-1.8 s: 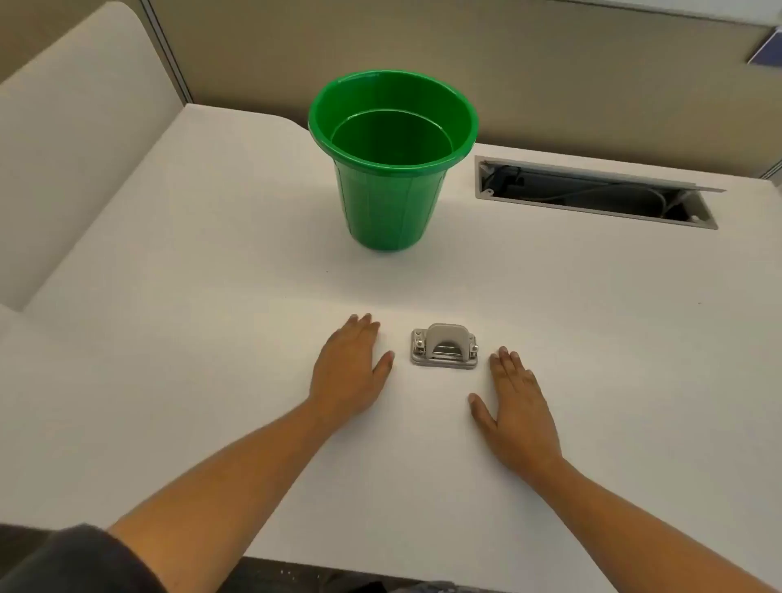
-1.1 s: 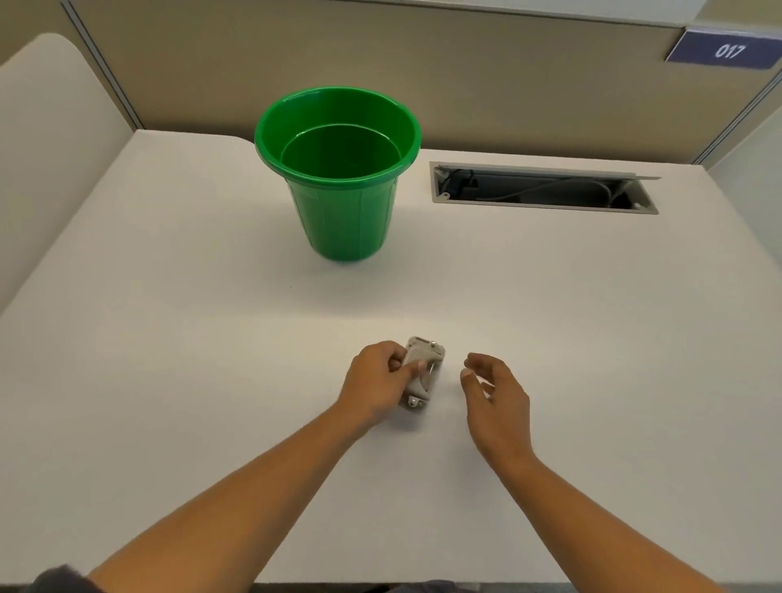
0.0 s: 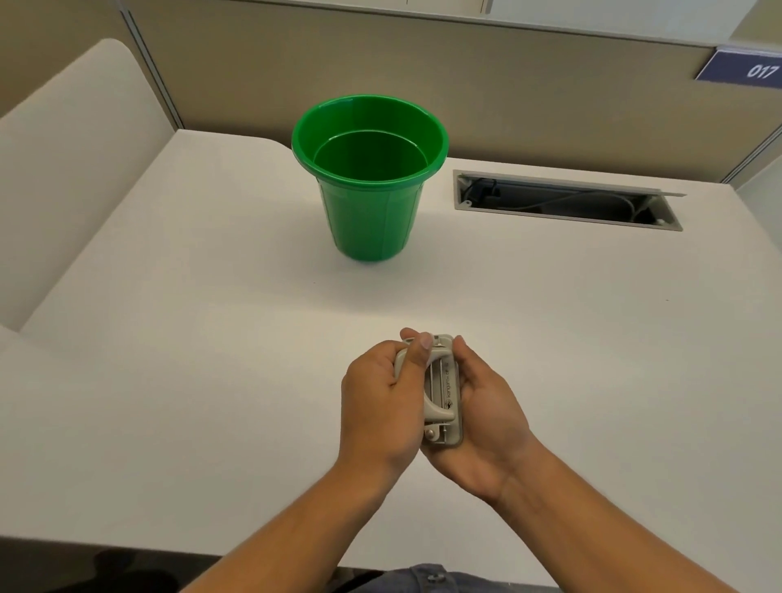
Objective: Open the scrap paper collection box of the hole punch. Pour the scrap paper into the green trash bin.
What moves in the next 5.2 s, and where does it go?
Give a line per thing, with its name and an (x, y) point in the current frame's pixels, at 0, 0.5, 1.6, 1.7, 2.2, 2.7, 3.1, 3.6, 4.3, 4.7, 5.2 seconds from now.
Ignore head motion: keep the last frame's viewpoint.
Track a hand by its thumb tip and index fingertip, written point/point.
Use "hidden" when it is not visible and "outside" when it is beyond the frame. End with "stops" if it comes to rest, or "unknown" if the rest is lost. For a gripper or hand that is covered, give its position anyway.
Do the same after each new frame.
grey hole punch: (436, 390) (425, 366) (441, 367) (437, 363) (394, 354) (361, 331) (345, 246) (338, 208) (336, 221) (333, 228) (335, 221)
clear plastic collection tray: hidden hidden (468, 357) (468, 367) (452, 366) (440, 340) (441, 223) (384, 124) (388, 134) (372, 141) (379, 103)
pile of white paper scraps: hidden hidden hidden (467, 360) (452, 362) (437, 336) (434, 209) (380, 124) (347, 160) (347, 160) hidden
left hand: (424, 328)/(425, 375) (408, 306)/(417, 349) (416, 304)/(445, 328) (411, 301)/(444, 323) (357, 296)/(402, 315) (319, 286)/(371, 304) (296, 200)/(348, 207) (294, 164)/(330, 167) (290, 181)/(325, 181) (286, 184)/(324, 186) (288, 180)/(326, 180)
right hand: (455, 339)/(408, 339) (437, 348)/(397, 343) (470, 329)/(420, 328) (473, 329)/(421, 328) (468, 324)/(418, 319) (457, 295)/(404, 286) (456, 187)/(408, 186) (372, 83)/(368, 117) (361, 103)/(372, 124) (360, 150)/(365, 115) (360, 117)/(374, 84)

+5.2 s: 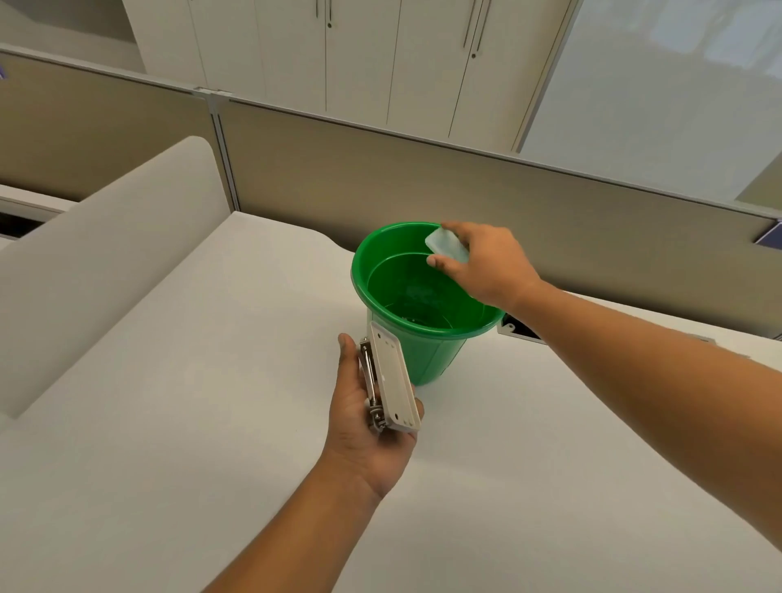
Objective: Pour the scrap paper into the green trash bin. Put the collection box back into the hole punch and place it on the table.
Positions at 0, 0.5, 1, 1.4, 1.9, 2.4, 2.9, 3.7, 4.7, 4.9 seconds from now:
grey hole punch: (391, 378) (392, 376) (431, 434) (481, 572) outside outside outside outside (482, 585) (485, 574)
clear plastic collection tray: (447, 246) (461, 245) (514, 406) (510, 563) outside hidden hidden hidden hidden hidden
left hand: (349, 332)/(394, 345) (351, 330)/(394, 345) (392, 370)/(440, 375) (457, 495)/(502, 509) (505, 549)/outside (477, 560)/outside outside outside (424, 532)/(449, 551) (424, 533)/(451, 551)
right hand: (428, 259)/(444, 225) (468, 216)/(453, 223) (550, 371)/(488, 352) (524, 516)/(468, 496) (538, 573)/(475, 569) outside outside outside outside/(498, 560) outside/(506, 547)

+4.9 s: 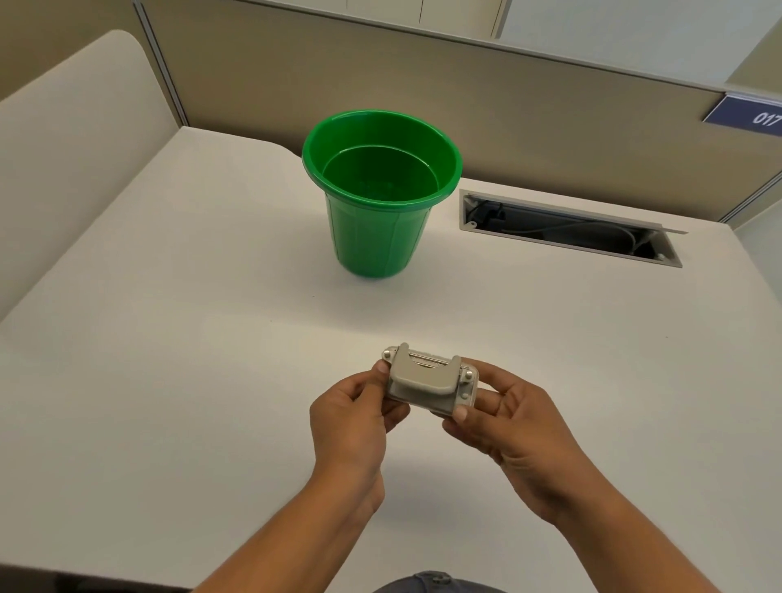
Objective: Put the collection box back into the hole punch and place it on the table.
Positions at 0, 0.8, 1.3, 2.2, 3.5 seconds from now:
grey hole punch: (429, 380) (438, 466) (439, 468) (440, 387) (437, 369)
left hand: (379, 361)/(400, 366) (449, 392)/(452, 415) (461, 391)/(449, 412) (434, 392)/(403, 369) (433, 367)/(412, 362)
right hand: (449, 408)/(448, 362) (459, 392)/(437, 414) (468, 417)/(453, 427) (461, 391)/(458, 382) (454, 372)/(458, 379)

